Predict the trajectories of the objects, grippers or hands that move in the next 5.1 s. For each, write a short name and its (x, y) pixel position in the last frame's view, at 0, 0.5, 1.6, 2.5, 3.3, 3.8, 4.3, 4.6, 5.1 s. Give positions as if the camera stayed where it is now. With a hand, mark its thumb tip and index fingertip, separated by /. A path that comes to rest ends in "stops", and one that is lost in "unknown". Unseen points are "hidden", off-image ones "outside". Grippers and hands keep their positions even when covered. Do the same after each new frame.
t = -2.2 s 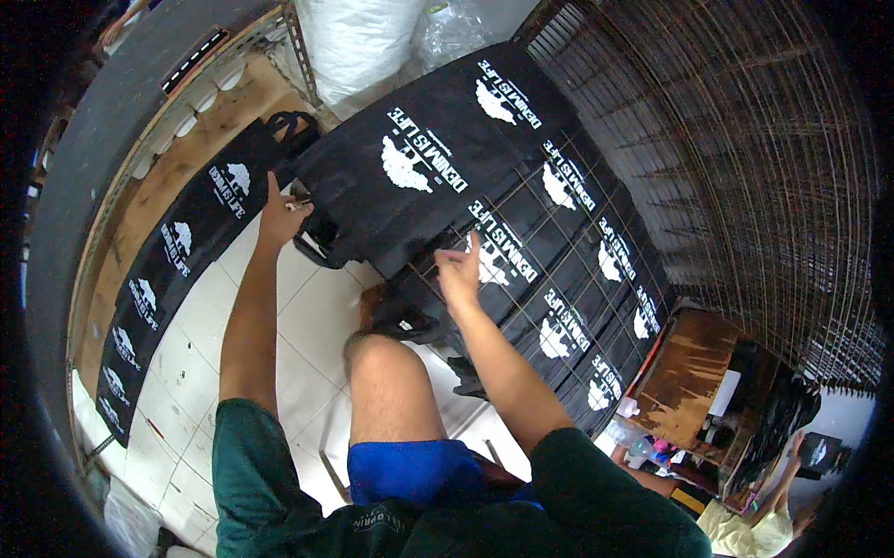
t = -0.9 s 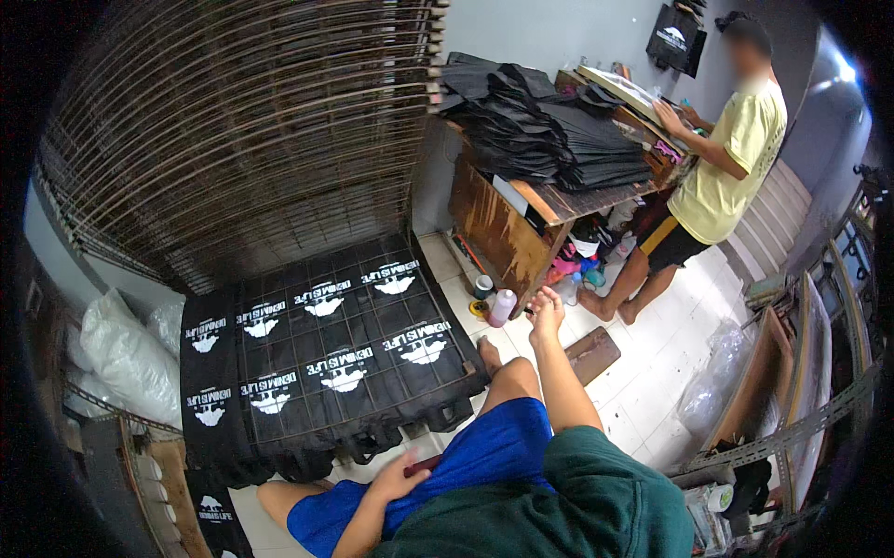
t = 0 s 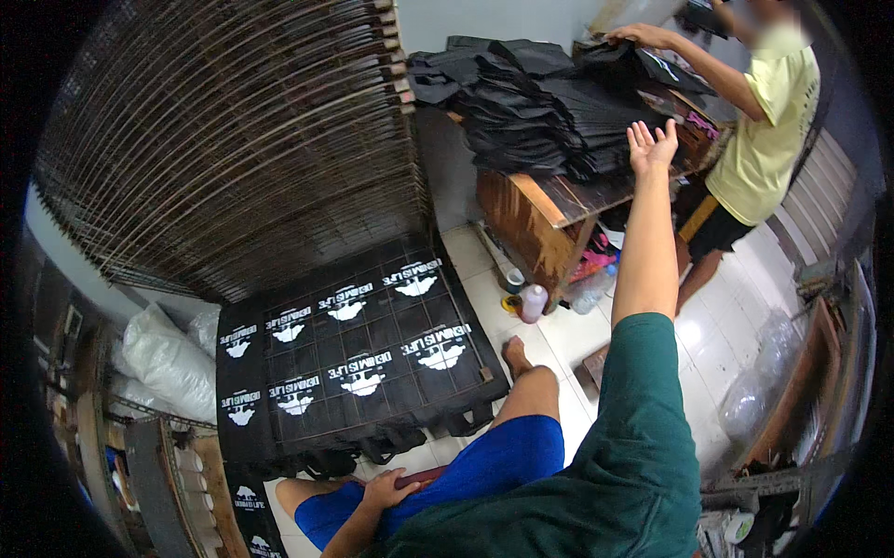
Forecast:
black printed tote bag: (657, 70) (611, 113) (244, 362) (280, 340) stops
left hand: (418, 486)/(403, 471) (421, 478)/(407, 465) (237, 399)/(254, 390) (272, 372)/(269, 377) (283, 398)/(265, 391) (286, 399)/(267, 392) (267, 404)/(244, 393) (259, 416)/(233, 400) (401, 493)/(387, 464)
right hand: (670, 120)/(656, 130) (660, 77)/(653, 72) (259, 305)/(261, 282) (329, 332)/(334, 314) (327, 332)/(334, 313) (326, 332)/(333, 314) (336, 327)/(343, 310) (401, 348)/(408, 328) (448, 385)/(454, 363)

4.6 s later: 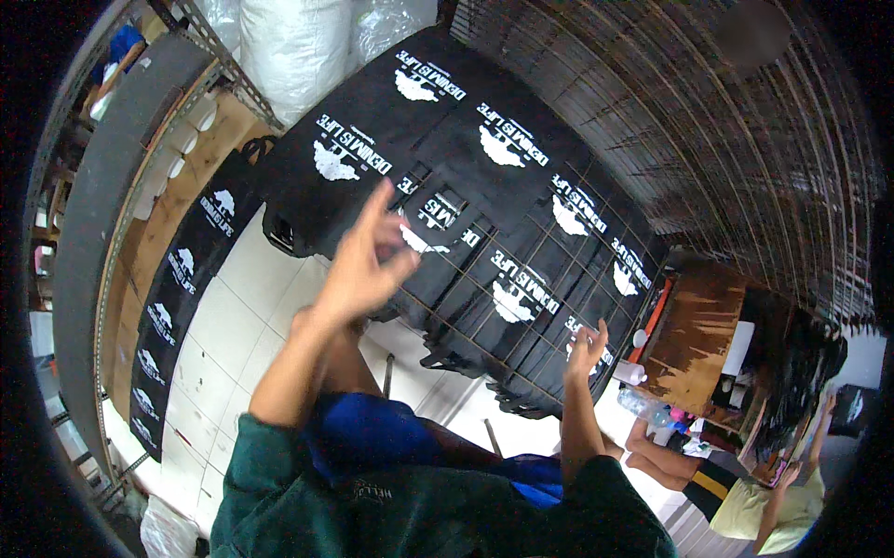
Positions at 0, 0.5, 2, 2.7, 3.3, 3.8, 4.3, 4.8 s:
left hand: (413, 267)/(387, 194) (451, 456)/(466, 417) (491, 474)/(472, 451) (493, 473)/(476, 451) (487, 476)/(470, 453) (476, 474)/(462, 449) stops
right hand: (581, 327)/(601, 319) (570, 397)/(590, 387) (565, 399)/(569, 390) (567, 403)/(571, 393) (555, 404)/(561, 393) (547, 408)/(556, 397) stops

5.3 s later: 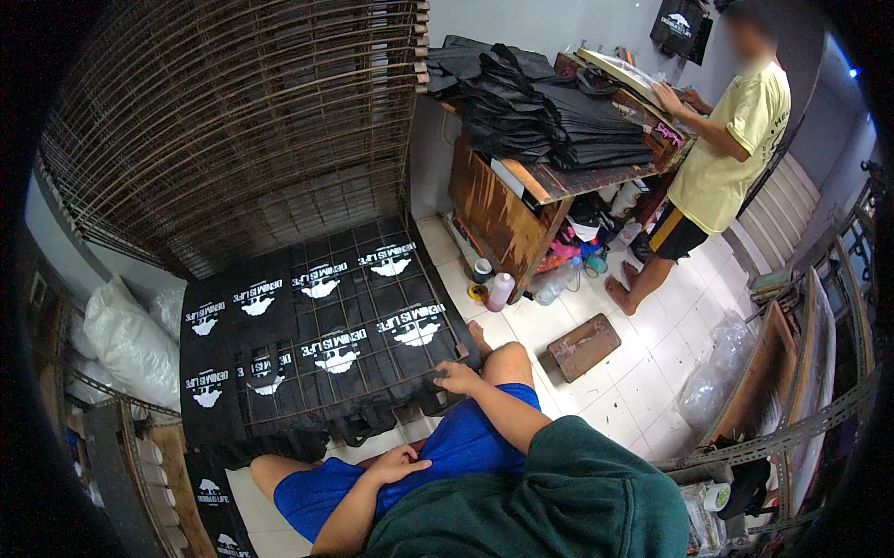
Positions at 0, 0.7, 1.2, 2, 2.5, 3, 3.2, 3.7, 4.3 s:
black printed tote bag: hidden (616, 81) (616, 81) (616, 104) (402, 298) (226, 377) (240, 356) (274, 382) (272, 384)
left hand: (428, 465)/(414, 460) (432, 466)/(413, 463) (429, 463)/(410, 463) (479, 408)/(472, 403) (436, 396)/(516, 409) (238, 437)/(233, 410) (231, 420)/(224, 405) (252, 420)/(245, 412) (251, 420)/(244, 414)
right hand: (434, 381)/(439, 368) (466, 307)/(463, 289) (626, 115)/(605, 131) (661, 37)/(649, 31) (378, 179)/(375, 158) (246, 315)/(234, 292) (307, 356)/(307, 337) (333, 387)/(335, 373) (327, 388)/(330, 374)

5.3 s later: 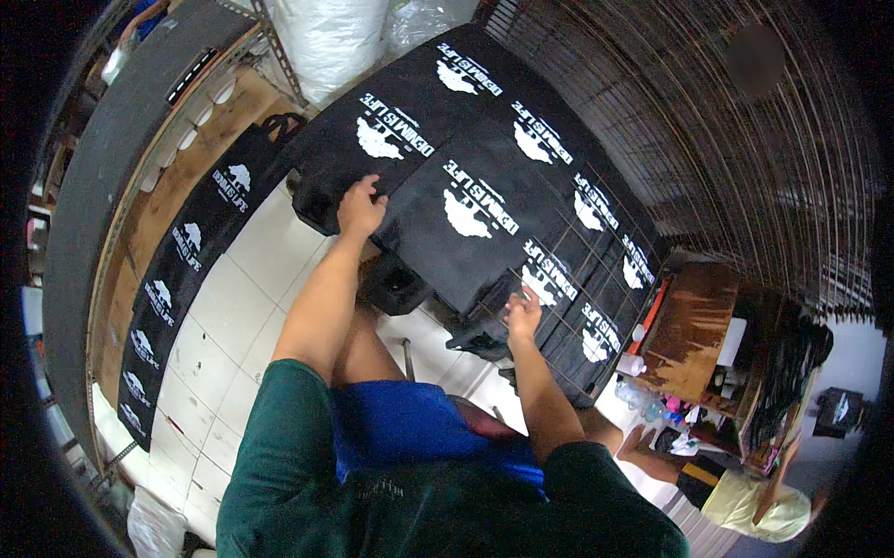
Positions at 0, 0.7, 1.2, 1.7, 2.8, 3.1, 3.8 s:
black printed tote bag: hidden hidden (792, 412) (767, 483) (656, 265) (605, 235) (611, 247)
left hand: (386, 198)/(380, 179) (497, 433)/(496, 418) (469, 393)/(464, 383) (653, 461)/(635, 474) (621, 271)/(619, 303) (577, 253)/(569, 263) (592, 269)/(596, 235)
right hand: (514, 299)/(526, 290) (759, 433)/(760, 428) (781, 462)/(779, 432) (802, 489)/(804, 487) (706, 297)/(705, 260) (615, 294)/(621, 279) (605, 293)/(624, 281)

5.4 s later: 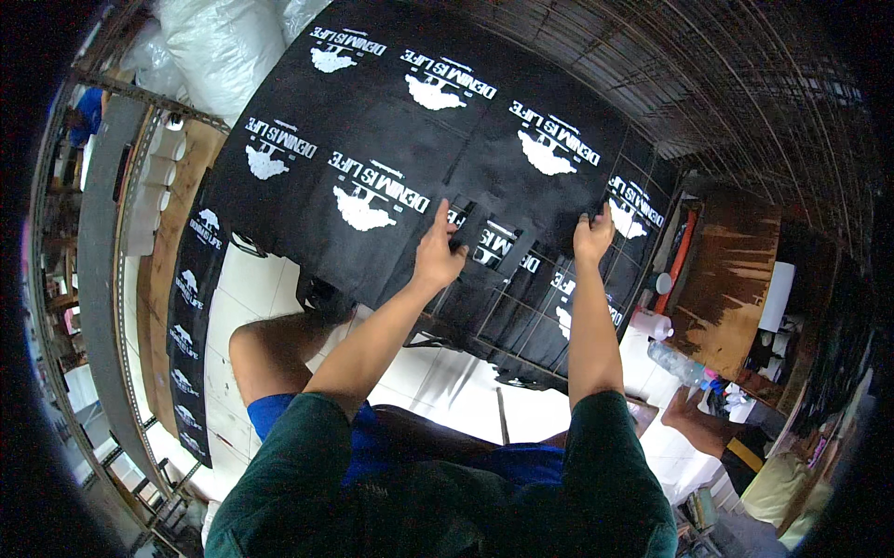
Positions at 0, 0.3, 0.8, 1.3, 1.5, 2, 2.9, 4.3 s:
left hand: (462, 251)/(439, 205) (425, 308)/(400, 249) (442, 435)/(447, 400) (439, 419)/(440, 384) (437, 420)/(437, 384) (438, 412)/(435, 375) (425, 400)/(424, 370) (545, 501)/(551, 476)
right hand: (587, 220)/(608, 207) (600, 274)/(625, 264) (537, 373)/(544, 360) (566, 370)/(574, 363) (555, 377)/(563, 368) (541, 371)/(547, 363) (677, 417)/(687, 405) unknown

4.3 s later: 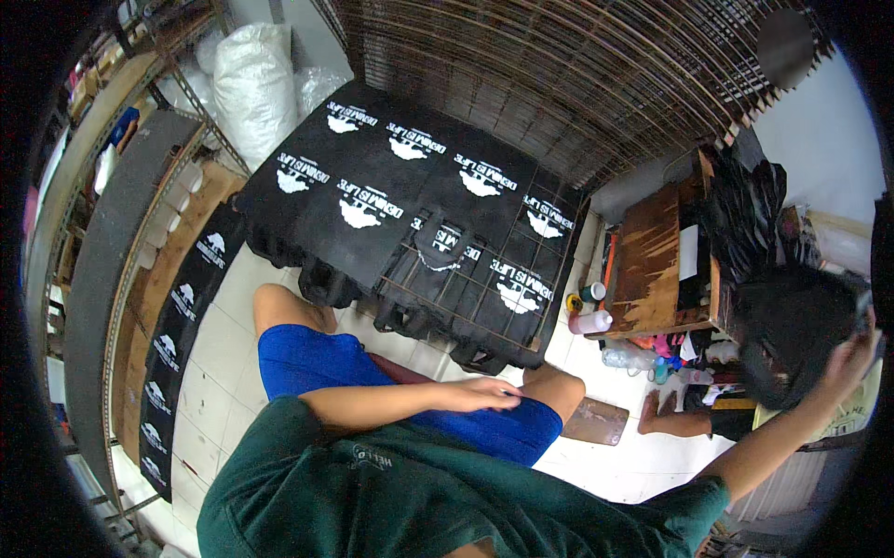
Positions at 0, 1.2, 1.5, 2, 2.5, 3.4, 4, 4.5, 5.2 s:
black printed tote bag: (796, 318) (434, 258) stops
black printed tote bag: hidden hidden hidden hidden hidden hidden hidden (802, 274) (821, 335)
left hand: (508, 397)/(513, 398) (383, 276)/(379, 261) (379, 288)/(374, 273) (377, 285)/(371, 271) (373, 286)/(370, 273) (370, 288)/(367, 276) (368, 274)/(356, 256) (366, 315)/(356, 297) (612, 366)/(630, 414)
right hand: (847, 330)/(858, 302) (470, 316)/(489, 294) (465, 323)/(484, 304) (467, 319)/(485, 306) (468, 319)/(485, 306) (474, 324)/(488, 307) (609, 312)/(626, 306) (802, 322)/(780, 305) (853, 374)/(860, 355)

